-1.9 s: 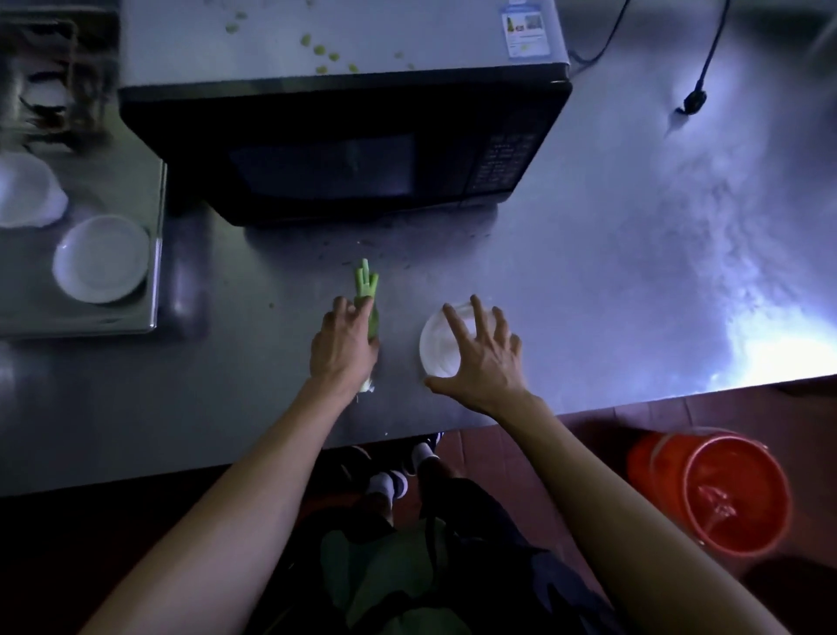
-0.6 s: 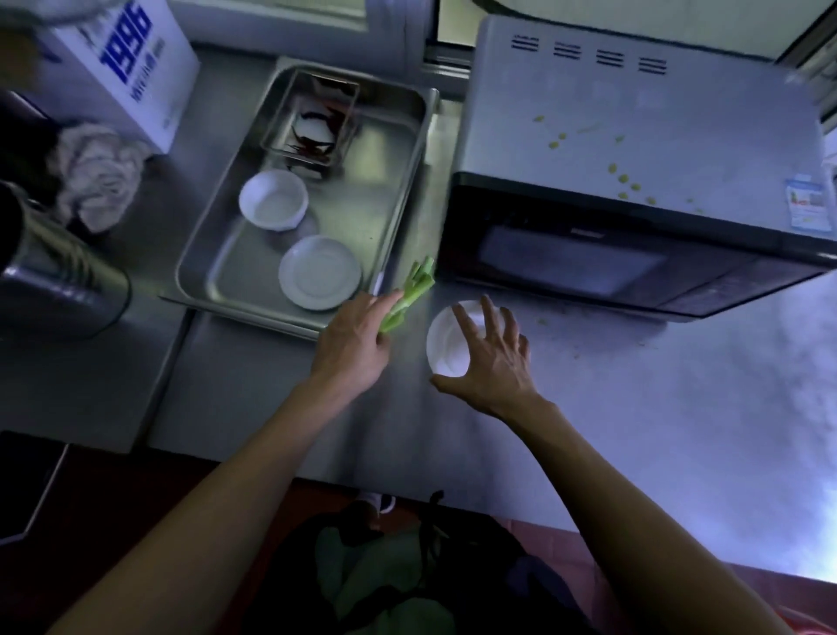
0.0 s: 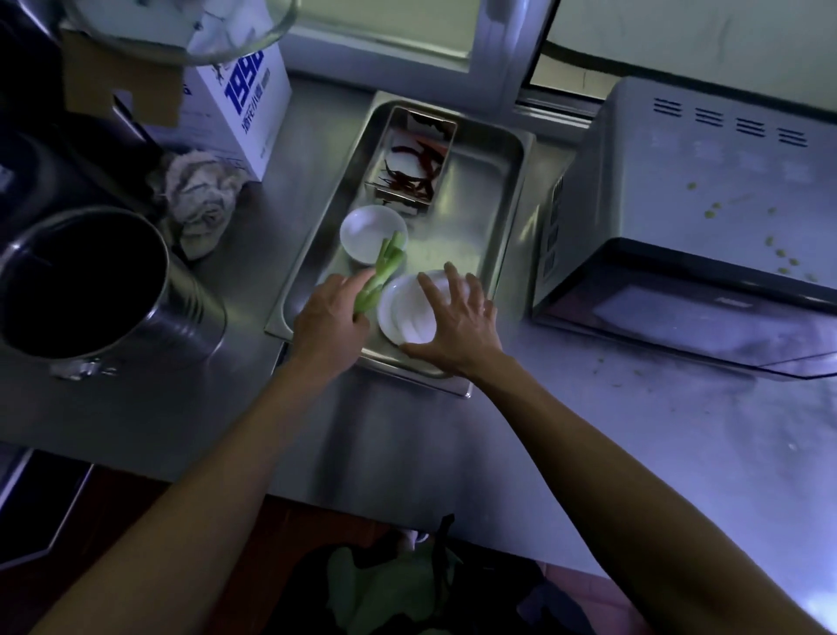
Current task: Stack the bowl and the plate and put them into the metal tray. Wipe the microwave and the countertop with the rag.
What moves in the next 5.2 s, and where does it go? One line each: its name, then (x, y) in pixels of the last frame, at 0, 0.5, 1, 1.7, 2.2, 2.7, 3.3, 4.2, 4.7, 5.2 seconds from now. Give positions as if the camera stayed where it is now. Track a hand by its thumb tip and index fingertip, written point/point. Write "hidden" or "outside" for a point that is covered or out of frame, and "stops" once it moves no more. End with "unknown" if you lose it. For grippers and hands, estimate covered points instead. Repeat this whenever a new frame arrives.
green onion stalk: (365, 300) (352, 288) (387, 297) (420, 310) (417, 308) (421, 298) stops
left hand: (355, 315)/(368, 267) (339, 302)/(354, 258) (378, 303)/(391, 265) (408, 308)/(421, 289) (402, 313)/(407, 298) (439, 336)/(437, 317) (621, 502)/(625, 467) outside outside outside
right hand: (402, 349)/(425, 275) (383, 338)/(405, 275) (413, 325)/(429, 270) (437, 326)/(436, 281) (434, 326)/(434, 281) (476, 349)/(486, 307) (674, 544)/(704, 499) outside outside outside

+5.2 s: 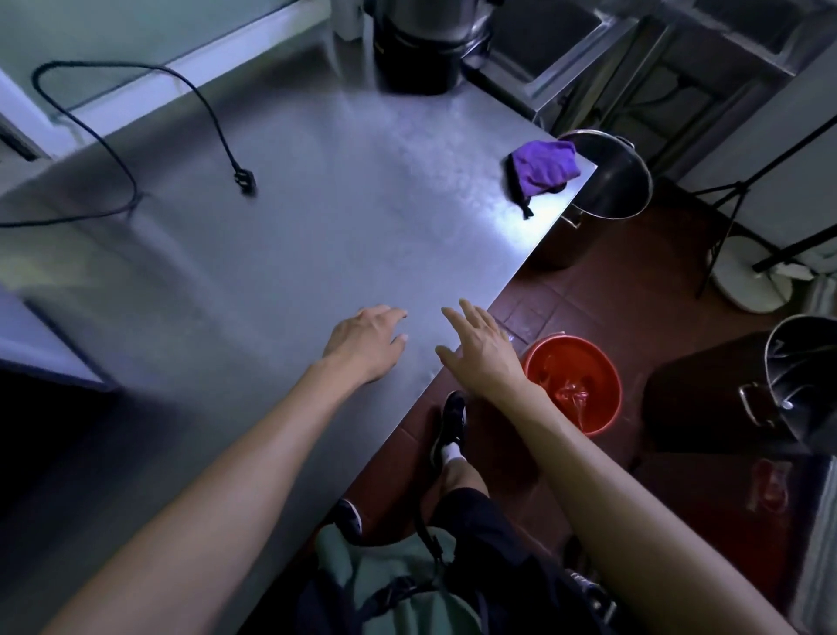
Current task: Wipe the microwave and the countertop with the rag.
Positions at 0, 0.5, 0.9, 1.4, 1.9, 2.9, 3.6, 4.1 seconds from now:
purple rag: (543, 170) (543, 170) (543, 170) (537, 172) (520, 198) (340, 340) outside outside
left hand: (404, 330)/(404, 309) (481, 237)/(475, 227) (505, 201)/(498, 194) (507, 195)/(499, 189) (499, 203)/(489, 196) (303, 436)/(274, 412) (16, 623)/outside outside
right hand: (440, 346)/(448, 306) (518, 252)/(522, 219) (535, 199)/(545, 169) (523, 188)/(528, 161) (525, 211)/(518, 192) (371, 369)/(336, 333) (53, 477)/outside outside

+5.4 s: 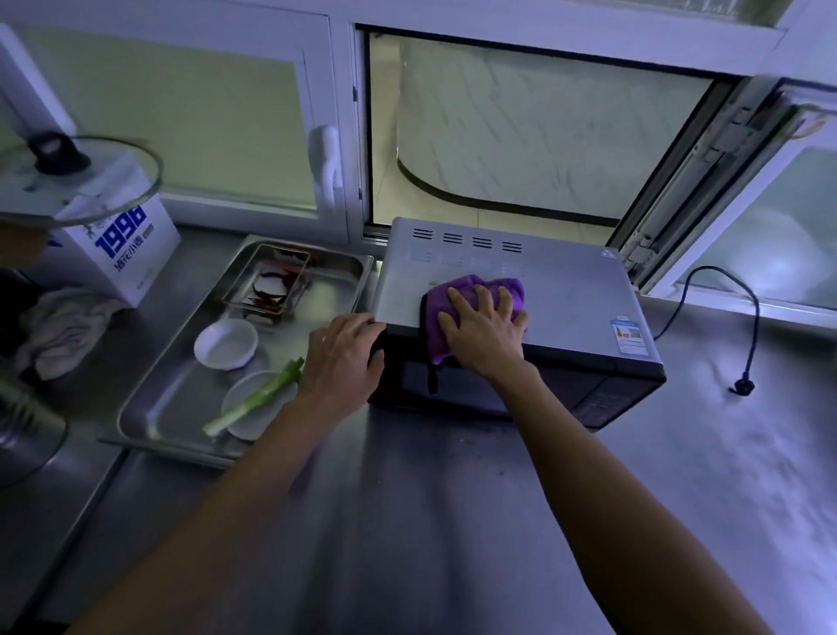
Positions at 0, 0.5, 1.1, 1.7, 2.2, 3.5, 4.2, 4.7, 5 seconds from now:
purple rag: (469, 312) (426, 302) (583, 320) (612, 318) (601, 295) (568, 333) (561, 307) (536, 259) (513, 251)
left hand: (377, 354)/(378, 330) (367, 345)/(368, 327) (515, 345)/(512, 324) (543, 314)/(531, 307) (541, 283)/(529, 286) (507, 310)/(497, 311) (501, 293)/(492, 298) (475, 262)/(471, 264) (440, 257)/(441, 256)
right hand: (443, 312)/(454, 288) (400, 310)/(413, 283) (559, 323)/(566, 301) (589, 317)/(596, 297) (577, 293)/(589, 274) (541, 332)/(553, 309) (534, 302)/(548, 284) (512, 256)/(524, 243) (491, 246)/(503, 234)

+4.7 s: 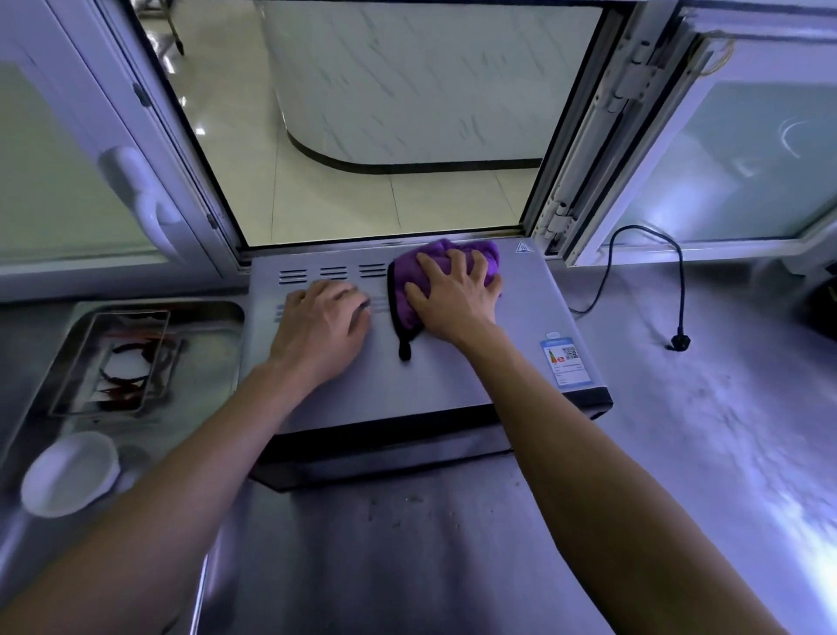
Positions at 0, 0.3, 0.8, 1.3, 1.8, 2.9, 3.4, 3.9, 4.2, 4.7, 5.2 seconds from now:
purple rag: (441, 278) (413, 273) (297, 308) (292, 376) (418, 376) (420, 306) (423, 410) (483, 428) (539, 417) (586, 411) (545, 417)
left hand: (363, 308)/(361, 306) (316, 312)/(320, 306) (194, 372)/(206, 356) (213, 402)/(227, 370) (323, 381)/(333, 355) (333, 347)/(335, 329) (334, 410)/(344, 384) (364, 444)/(374, 418) (420, 436)/(426, 412) (507, 416)/(510, 392) (437, 427)/(450, 400)
right hand: (411, 282)/(424, 259) (383, 275)/(396, 251) (257, 321)/(277, 286) (251, 404)/(274, 354) (384, 388)/(404, 344) (391, 318)/(399, 290) (389, 425)/(405, 386) (446, 444)/(468, 401) (499, 431)/(523, 394) (556, 415)/(601, 385) (516, 413)/(570, 401)

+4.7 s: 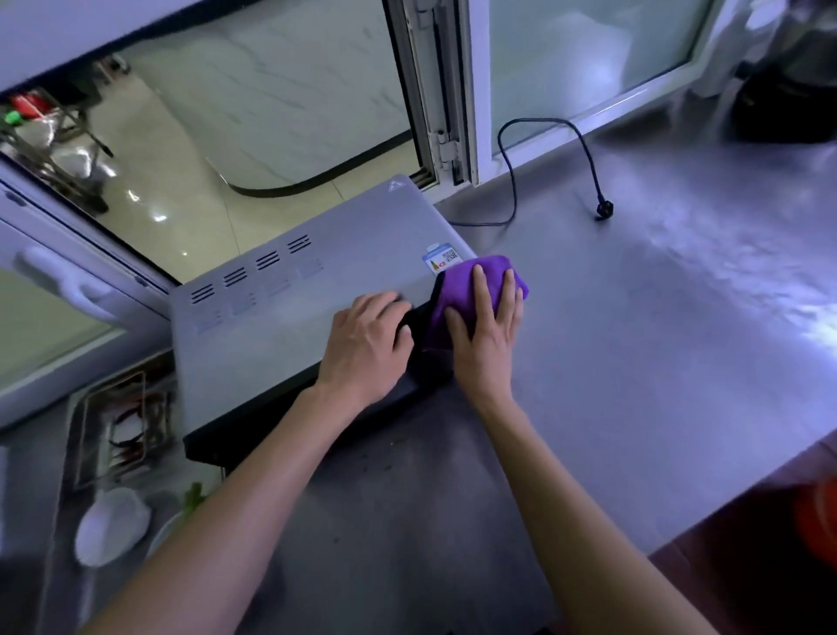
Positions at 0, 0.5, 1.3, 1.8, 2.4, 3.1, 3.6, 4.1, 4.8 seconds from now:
purple rag: (476, 297) (441, 318) (250, 435) (326, 409) (481, 335) (370, 410) (275, 477) (287, 526) (312, 528)
left hand: (401, 329)/(402, 309) (339, 360)/(351, 336) (171, 442)/(194, 416) (255, 414)/(272, 385) (404, 342)/(416, 315) (300, 397)/(316, 359) (211, 466)/(226, 427) (213, 534)/(216, 493) (318, 593)/(309, 552)
right hand: (452, 312)/(480, 270) (414, 324)/(457, 295) (206, 446)/(261, 411) (301, 411)/(351, 388) (478, 328)/(510, 318) (361, 407)/(396, 395) (271, 476)/(307, 445) (286, 526)/(298, 489) (337, 563)/(323, 523)

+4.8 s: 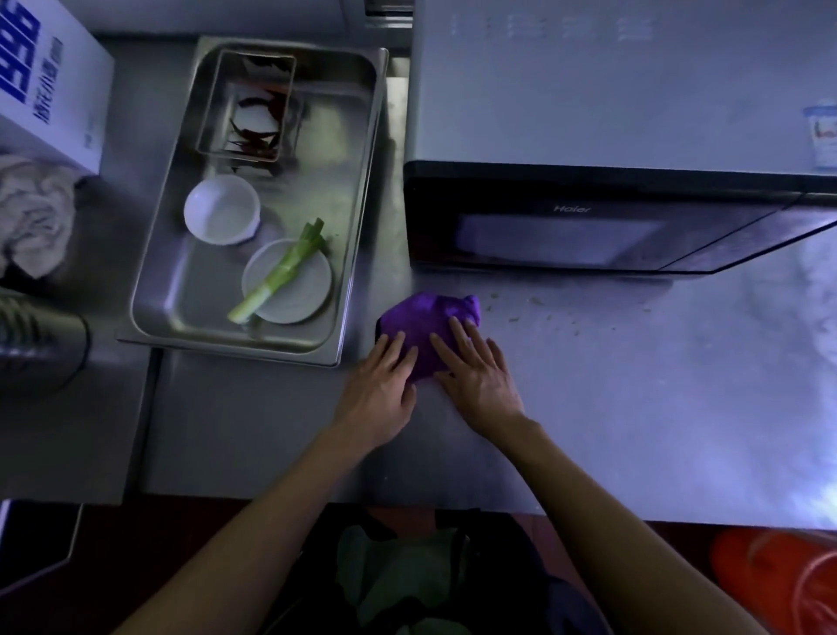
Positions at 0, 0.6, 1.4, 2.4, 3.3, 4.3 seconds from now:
purple rag: (426, 330) (436, 293) (489, 296) (655, 303) (520, 433) (593, 560)
left hand: (411, 385)/(411, 347) (414, 331)/(422, 297) (469, 322)/(479, 285) (631, 328)/(645, 293) (501, 475)/(508, 436) (552, 582)/(573, 544)
right hand: (440, 372)/(438, 332) (445, 324)/(446, 282) (501, 321)/(502, 283) (663, 330)/(661, 295) (529, 483)/(527, 440) (602, 595)/(598, 545)

